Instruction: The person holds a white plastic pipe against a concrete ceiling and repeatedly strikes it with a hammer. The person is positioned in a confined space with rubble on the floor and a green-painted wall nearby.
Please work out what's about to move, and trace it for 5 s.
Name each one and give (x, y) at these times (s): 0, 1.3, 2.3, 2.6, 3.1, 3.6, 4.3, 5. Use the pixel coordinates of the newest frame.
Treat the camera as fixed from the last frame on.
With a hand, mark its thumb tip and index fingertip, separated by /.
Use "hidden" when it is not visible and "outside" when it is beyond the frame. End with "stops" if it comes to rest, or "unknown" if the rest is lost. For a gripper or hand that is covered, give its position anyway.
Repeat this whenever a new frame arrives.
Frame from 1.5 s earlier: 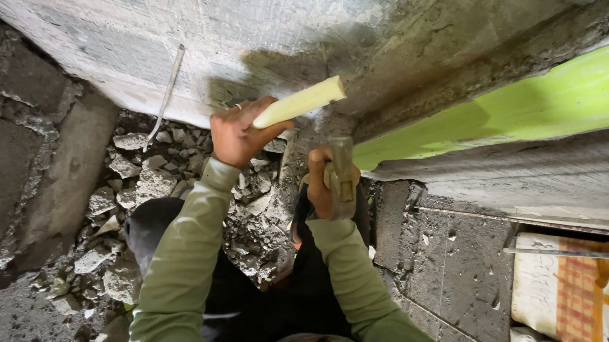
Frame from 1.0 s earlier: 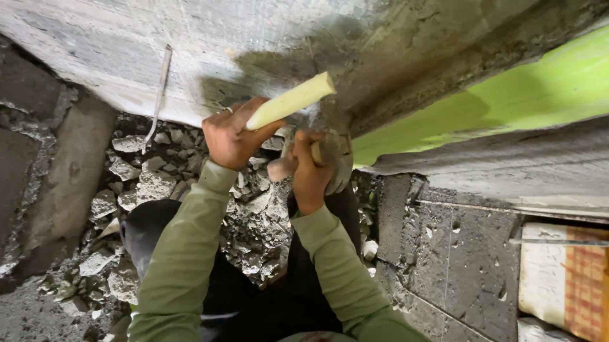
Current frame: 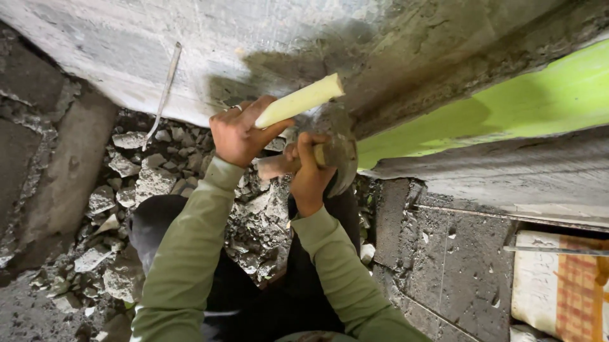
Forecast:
white plastic pipe: (298, 101) (302, 103) (301, 99) (299, 96) (303, 105) (304, 101) (304, 98) (304, 113)
claw hammer with wooden handle: (316, 158) (325, 159) (336, 156) (324, 159) (331, 160) (332, 160) (324, 157) (325, 158)
left hand: (288, 117)/(273, 101) (289, 120)/(276, 103) (289, 119)/(278, 101) (288, 117)/(277, 101) (291, 121)/(276, 104) (297, 120)/(279, 103) (296, 118)/(280, 102) (293, 137)/(281, 118)
right hand: (303, 130)/(305, 148) (314, 140)/(314, 148) (332, 131)/(330, 140) (308, 132)/(305, 155) (325, 139)/(322, 150) (328, 135)/(325, 145) (310, 131)/(308, 154) (330, 125)/(323, 145)

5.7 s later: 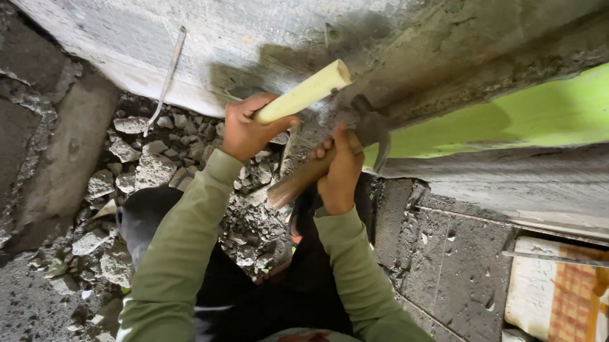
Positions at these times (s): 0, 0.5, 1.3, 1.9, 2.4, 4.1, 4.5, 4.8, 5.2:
white plastic pipe: (302, 93) (307, 93) (311, 92) (309, 90) (308, 88) hidden (264, 87) (263, 69) (260, 65)
claw hammer with wooden handle: (336, 155) (336, 156) (334, 156) (332, 155) (330, 155) (330, 166) (335, 168) (335, 168) (317, 180)
left hand: (298, 122)/(284, 103) (301, 118)/(292, 105) (299, 114)/(297, 92) (303, 105)/(287, 81) (297, 104)/(292, 79) unknown
right hand: (343, 120)/(338, 139) (339, 123)/(337, 141) (337, 123)/(335, 139) (335, 121)/(334, 140) (333, 120)/(331, 139) (328, 130)/(333, 141) (334, 135)/(338, 142) (332, 141)/(336, 149) (316, 165)/(300, 151)

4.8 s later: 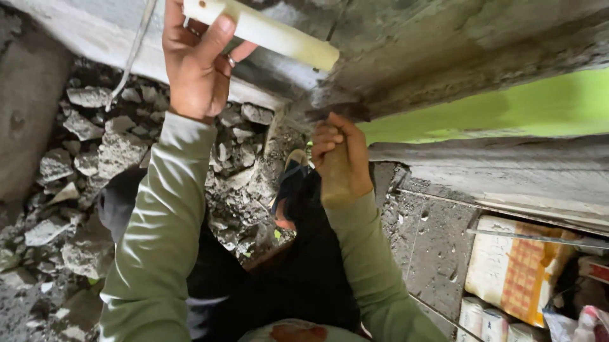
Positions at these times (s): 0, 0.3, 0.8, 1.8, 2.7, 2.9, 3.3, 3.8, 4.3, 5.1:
white plastic pipe: (262, 31) (259, 27) (261, 24) (259, 27) (264, 28) (267, 26) (266, 26) (265, 27) (265, 18) (267, 26)
claw hammer with wooden handle: (335, 147) (317, 160) (282, 193) (327, 154) (329, 151) (324, 155) (336, 159) (322, 158) (311, 156) (308, 159)
left hand: (224, 23)/outside (222, 18)/outside (229, 24)/outside (227, 24)/outside (224, 19)/outside (232, 19)/outside (232, 19)/outside (234, 16)/outside (238, 11)/outside (232, 15)/outside
right hand: (332, 118)/(337, 127) (317, 144)/(298, 128) (278, 200)/(259, 175) (337, 187)/(321, 126) (334, 181)/(324, 117) (332, 179)/(318, 126) (360, 188)/(338, 132) (329, 197)/(321, 129) (310, 187)/(306, 153) (308, 161)/(313, 151)

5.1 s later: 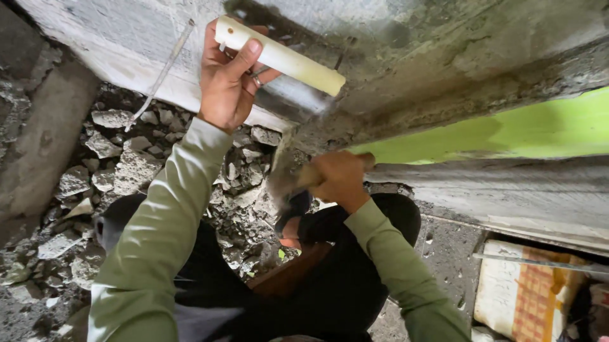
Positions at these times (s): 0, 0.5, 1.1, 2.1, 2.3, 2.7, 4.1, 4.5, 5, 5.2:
white plastic pipe: (280, 57) (276, 54) (279, 55) (277, 54) (272, 51) (276, 66) (286, 70) (301, 68) stops
claw hammer with wooden handle: (310, 176) (313, 178) (311, 154) (313, 148) (314, 147) (307, 188) (329, 179) (379, 139) (361, 153) (340, 161)
left hand: (251, 48)/(236, 21) (244, 41)/(229, 17) (249, 46)/(230, 23) (242, 43)/(234, 27) (240, 40)/(233, 24) (253, 61)/(235, 31) (251, 62)/(245, 51) (265, 62)/(265, 49) unknown
right hand: (310, 178)/(315, 168) (314, 171)/(321, 165) (309, 164)/(318, 152) (315, 166)/(320, 148) (312, 160)/(323, 150) (305, 184)/(309, 177) (319, 163)/(325, 146) (354, 147)/(360, 139) (333, 141)/(345, 153) (321, 148)/(334, 159)

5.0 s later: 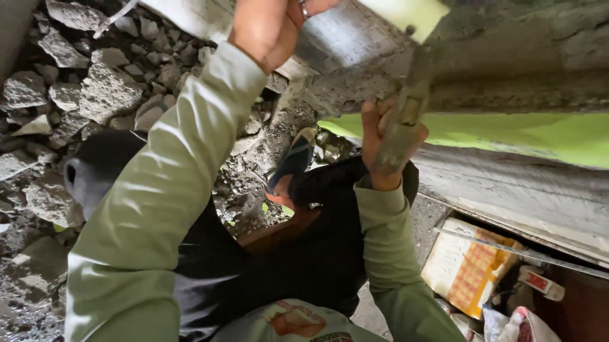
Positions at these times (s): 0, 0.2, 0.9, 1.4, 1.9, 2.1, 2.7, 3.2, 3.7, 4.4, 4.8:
white plastic pipe: outside outside outside outside outside outside outside outside (401, 5) (374, 19) (378, 36)
claw hammer with wooden handle: (402, 119) (379, 124) (367, 160) (372, 108) (365, 117) (372, 137) (385, 158) (384, 118) (447, 134) (429, 123) (386, 133)
right hand: (371, 98)/(382, 115) (359, 104)/(372, 121) (363, 123)/(369, 135) (359, 112)/(371, 100) (358, 115)/(367, 104) (363, 117)/(367, 120) (367, 117)/(395, 126) (358, 107)/(363, 110) (405, 120)/(428, 113) (394, 108)/(406, 109) (361, 113)/(369, 117)

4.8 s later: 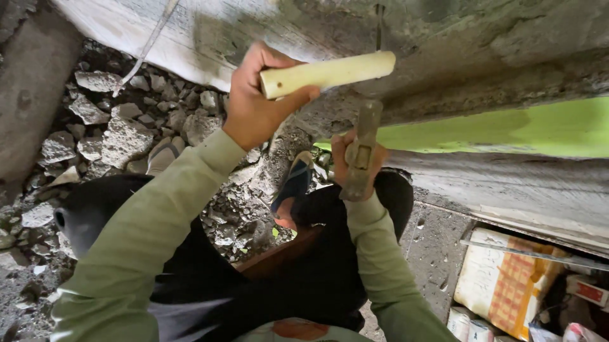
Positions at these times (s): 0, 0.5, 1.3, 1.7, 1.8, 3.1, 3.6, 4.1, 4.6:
white plastic pipe: (328, 74) (324, 70) (328, 77) (328, 65) (328, 56) (311, 44) (333, 40) (315, 33) (317, 36)
claw hammer with wooden handle: (362, 154) (362, 159) (375, 151) (374, 149) (365, 134) (414, 137) (387, 155) (353, 134) (349, 153)
left hand: (311, 90)/(284, 72) (303, 85)/(280, 67) (312, 89)/(280, 70) (309, 72)/(278, 66) (303, 63)/(273, 62) (266, 21)/(275, 11) (280, 22)/(291, 10) (277, 23)/(289, 18) (277, 22)/(295, 23)
right hand: (336, 139)/(344, 141) (335, 138)/(343, 130) (349, 134)/(359, 136) (351, 124)/(343, 150) (350, 117)/(342, 134) (393, 115)/(415, 112) (360, 130)/(376, 128) (340, 127)/(353, 134) (321, 159)/(335, 134)

